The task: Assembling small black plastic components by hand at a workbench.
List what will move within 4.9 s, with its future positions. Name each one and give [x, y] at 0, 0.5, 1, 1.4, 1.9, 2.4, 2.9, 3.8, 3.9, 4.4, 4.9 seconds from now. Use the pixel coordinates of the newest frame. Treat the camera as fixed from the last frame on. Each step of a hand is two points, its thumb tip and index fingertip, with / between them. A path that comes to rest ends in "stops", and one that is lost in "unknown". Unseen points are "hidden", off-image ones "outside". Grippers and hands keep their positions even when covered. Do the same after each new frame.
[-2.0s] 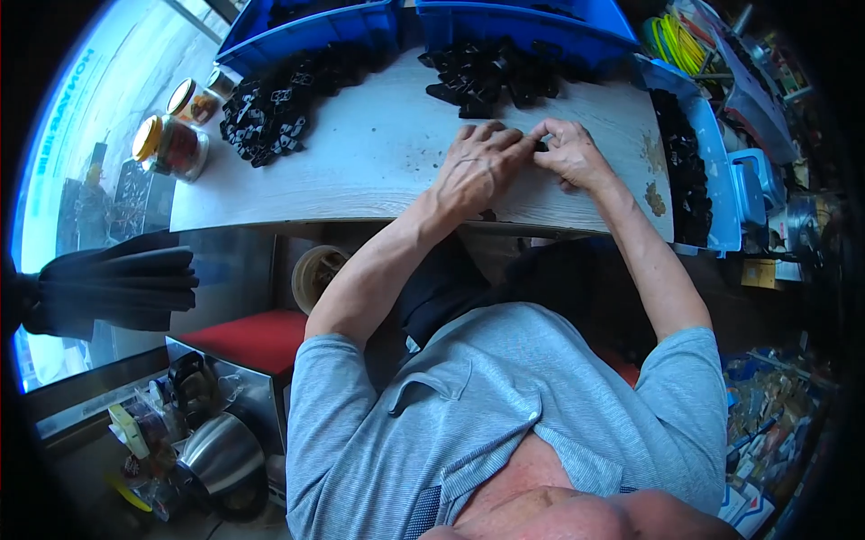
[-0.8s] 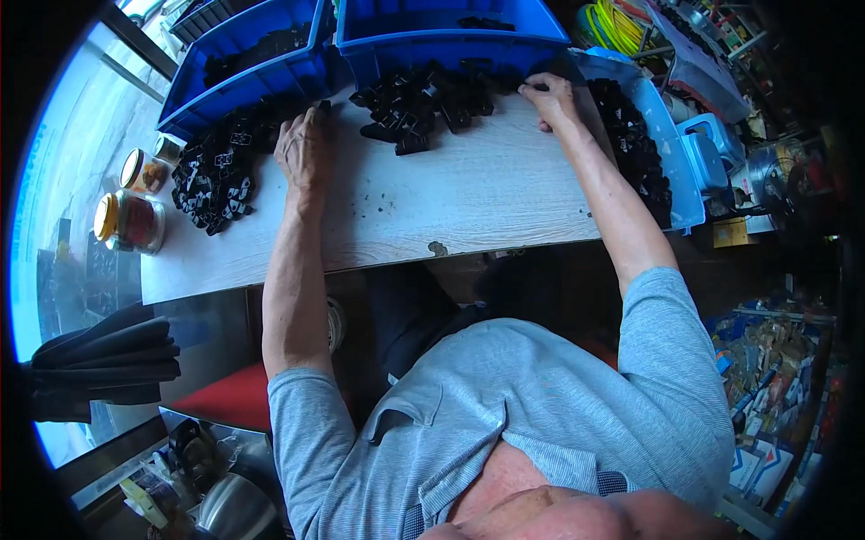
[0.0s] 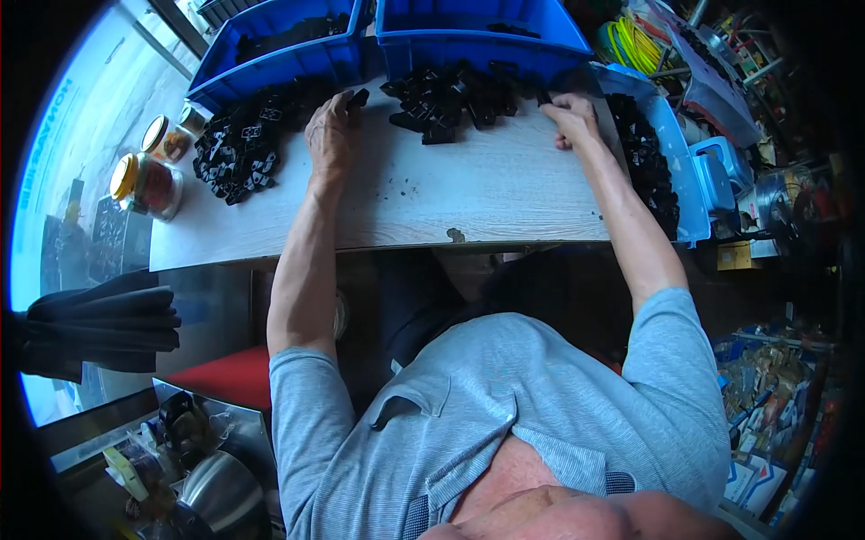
black plastic insert: [358, 99] [486, 156] hidden hidden hidden hidden hidden hidden hidden hidden hidden
black plastic housing: [545, 99] [501, 156] [503, 158] [492, 158] [497, 148] [585, 111] hidden hidden hidden hidden hidden
black plastic insert: hidden hidden hidden hidden hidden [361, 168] [375, 167] [407, 160] [406, 160] [440, 159] [495, 154]
black plastic housing: hidden hidden hidden hidden hidden hidden hidden [533, 107] [536, 116] [526, 134] [508, 160]
left hand: [356, 107]/[353, 95] [476, 159]/[486, 145] [479, 167]/[498, 150] [445, 162]/[460, 140] [263, 189]/[256, 177] [373, 176]/[376, 161] [389, 179]/[389, 162] [399, 175]/[402, 151] [399, 175]/[401, 153] [432, 172]/[437, 152] [485, 158]/[500, 147]
right hand: [540, 106]/[549, 102] [496, 169]/[493, 154] [503, 168]/[497, 154] [499, 166]/[500, 152] [498, 160]/[507, 145] [577, 118]/[583, 118] [539, 102]/[551, 99] [537, 105]/[541, 112] [541, 116]/[546, 120] [527, 147]/[532, 135] [509, 170]/[505, 155]

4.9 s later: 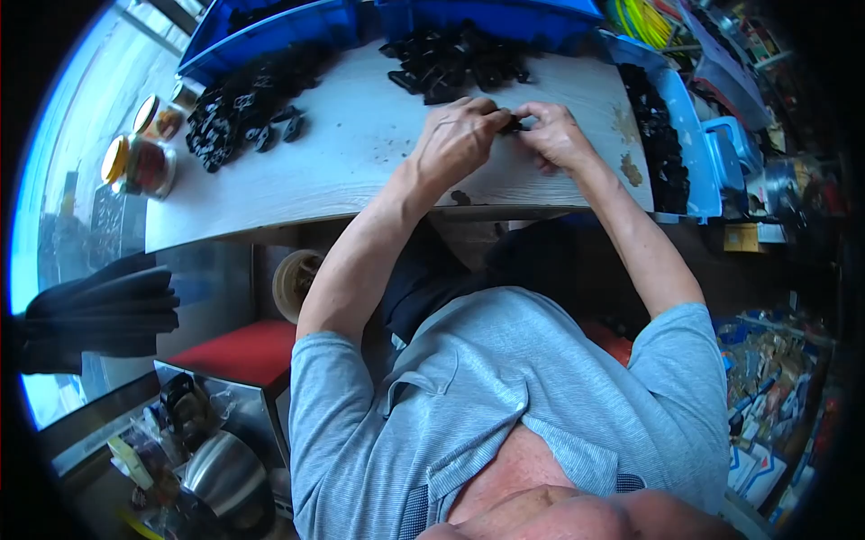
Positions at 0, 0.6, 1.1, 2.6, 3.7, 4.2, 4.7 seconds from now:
black plastic housing: [515, 124] [522, 126] [520, 106] hidden hidden hidden hidden
black plastic insert: hidden hidden hidden [383, 113] [395, 115] [496, 111] hidden
black plastic housing: hidden hidden hidden [525, 76] [503, 105] [511, 113] [517, 113]
left hand: [490, 121]/[506, 110] [495, 141]/[522, 116] [313, 121]/[301, 101] [375, 127]/[379, 104] [386, 127]/[392, 104] [486, 121]/[497, 102] [494, 122]/[510, 103]
right hand: [515, 135]/[511, 119] [520, 137]/[513, 123] [522, 118]/[528, 109] [520, 72]/[525, 67] [510, 104]/[513, 99] [515, 123]/[510, 108] [518, 123]/[509, 107]

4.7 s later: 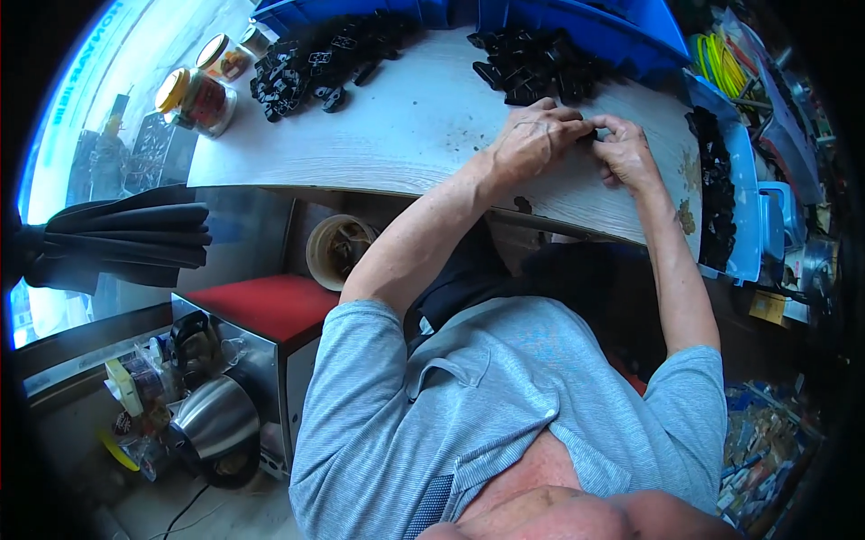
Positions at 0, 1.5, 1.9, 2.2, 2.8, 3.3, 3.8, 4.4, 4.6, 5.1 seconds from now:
black plastic insert: hidden [442, 101] [442, 101] [443, 99] [440, 103] [487, 114] [559, 132] hidden hidden hidden
black plastic housing: hidden hidden hidden [591, 82] [584, 122] [577, 119] [569, 134] [572, 140] [567, 141] [550, 135]
left hand: [568, 137]/[588, 122] [432, 113]/[429, 107] [435, 111]/[436, 96] [435, 111]/[437, 93] [434, 113]/[436, 99] [478, 124]/[486, 107] [549, 130]/[570, 122] [546, 142]/[570, 129] [544, 146]/[565, 134] [519, 128]/[532, 106]
right hand: [591, 143]/[585, 125] [589, 83]/[603, 80] [573, 73]/[587, 74] [585, 73]/[593, 83] [597, 118]/[602, 135] [576, 132]/[587, 125] [572, 148]/[571, 137] [574, 152]/[573, 141] [573, 152]/[568, 138] [562, 149]/[566, 135]

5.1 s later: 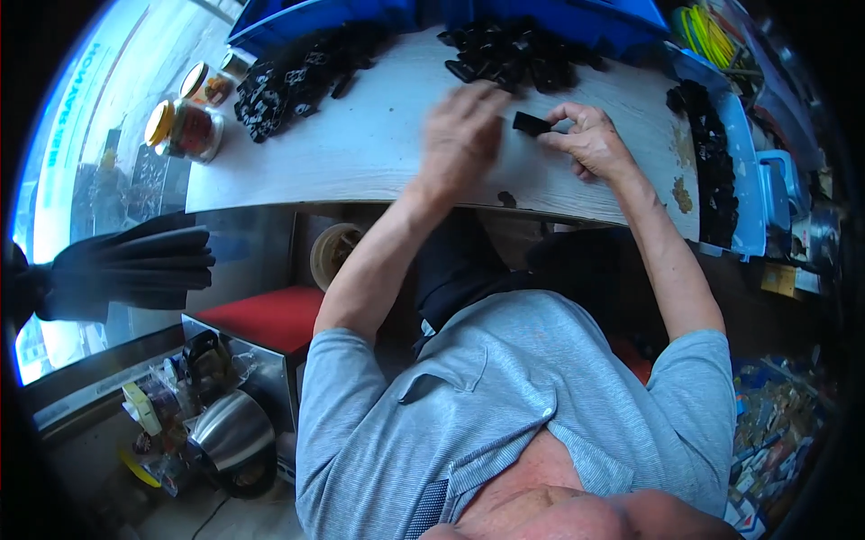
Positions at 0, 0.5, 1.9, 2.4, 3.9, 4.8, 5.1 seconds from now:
black plastic housing: [531, 124] [554, 105] hidden hidden hidden hidden hidden
black plastic insert: hidden [348, 85] [402, 99] [413, 105] hidden hidden hidden
black plastic housing: hidden hidden [584, 74] [578, 81] [554, 117] [559, 100] [634, 84]
left hand: [496, 122]/[506, 97] [347, 88]/[338, 81] [395, 122]/[411, 105] [398, 124]/[417, 107] [531, 122]/[550, 106] [312, 126]/[314, 99] [338, 120]/[346, 98]
right hand: [544, 137]/[547, 122] [558, 119]/[566, 114] [578, 82]/[597, 94] [583, 96]/[584, 65] [560, 127]/[556, 112] [561, 112]/[573, 103] [634, 90]/[640, 93]

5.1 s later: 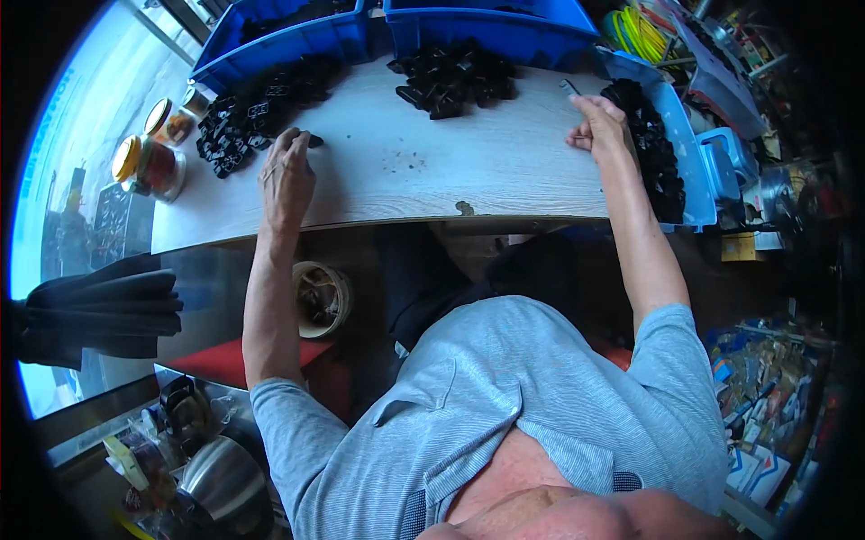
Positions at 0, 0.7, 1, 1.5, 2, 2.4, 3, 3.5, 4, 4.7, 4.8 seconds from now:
black plastic insert: [311, 140] [325, 134] [340, 136] [357, 137] [362, 137] [360, 138] [404, 134] [445, 134] hidden hidden hidden
black plastic housing: hidden hidden hidden hidden [519, 91] [492, 133] [469, 137] [469, 138] [483, 137] stops
left hand: [299, 152]/[305, 131] [323, 138]/[314, 124] [339, 142]/[332, 129] [348, 146]/[348, 136] [353, 142]/[351, 124] [464, 142]/[472, 121] [380, 137]/[377, 112] [434, 143]/[442, 123] [468, 142]/[483, 125] [452, 149]/[474, 123] [443, 145]/[463, 119]
right hand: [571, 96]/[576, 98] [505, 86]/[513, 87] [506, 86]/[512, 88] [503, 80]/[512, 79] [512, 82]/[516, 90] [498, 125]/[507, 139] [482, 137]/[489, 121] [477, 150]/[475, 133] [484, 147]/[481, 134] stops

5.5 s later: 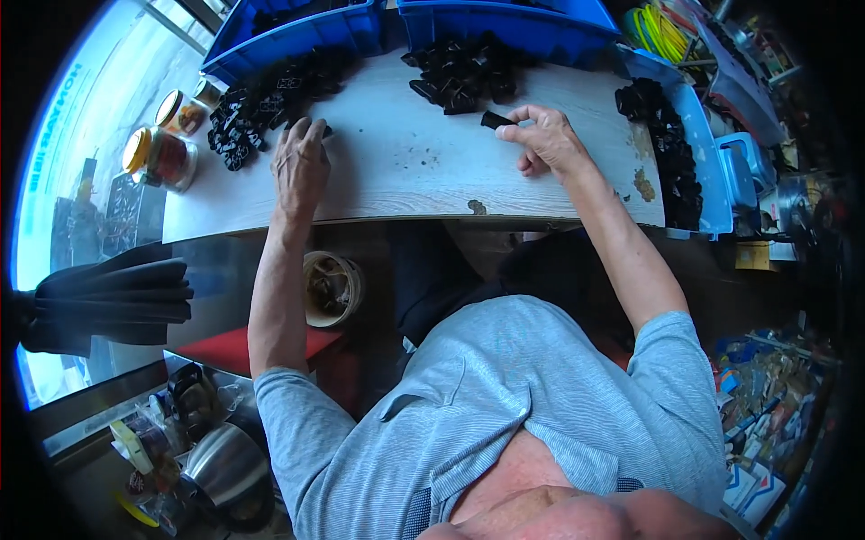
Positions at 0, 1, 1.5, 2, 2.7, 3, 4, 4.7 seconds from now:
black plastic insert: [322, 131] [408, 136] [406, 134] [404, 135] [491, 131] hidden hidden hidden
black plastic housing: hidden hidden [511, 90] [516, 99] [502, 131] [507, 136] [612, 99] hidden
black plastic insert: hidden hidden hidden hidden hidden hidden [320, 121] [362, 97]
left hand: [313, 139]/[317, 119] [401, 149]/[401, 131] [399, 147]/[401, 131] [396, 145]/[399, 130] [482, 134]/[498, 119] [486, 144]/[506, 126] [336, 127]/[320, 120] [365, 110]/[357, 102]
right hand: [500, 129]/[508, 121] [518, 93]/[509, 64] [518, 90]/[523, 79] [518, 105]/[527, 94] [509, 141]/[499, 129] [508, 145]/[499, 130] [604, 86]/[611, 89] [510, 77]/[518, 84]

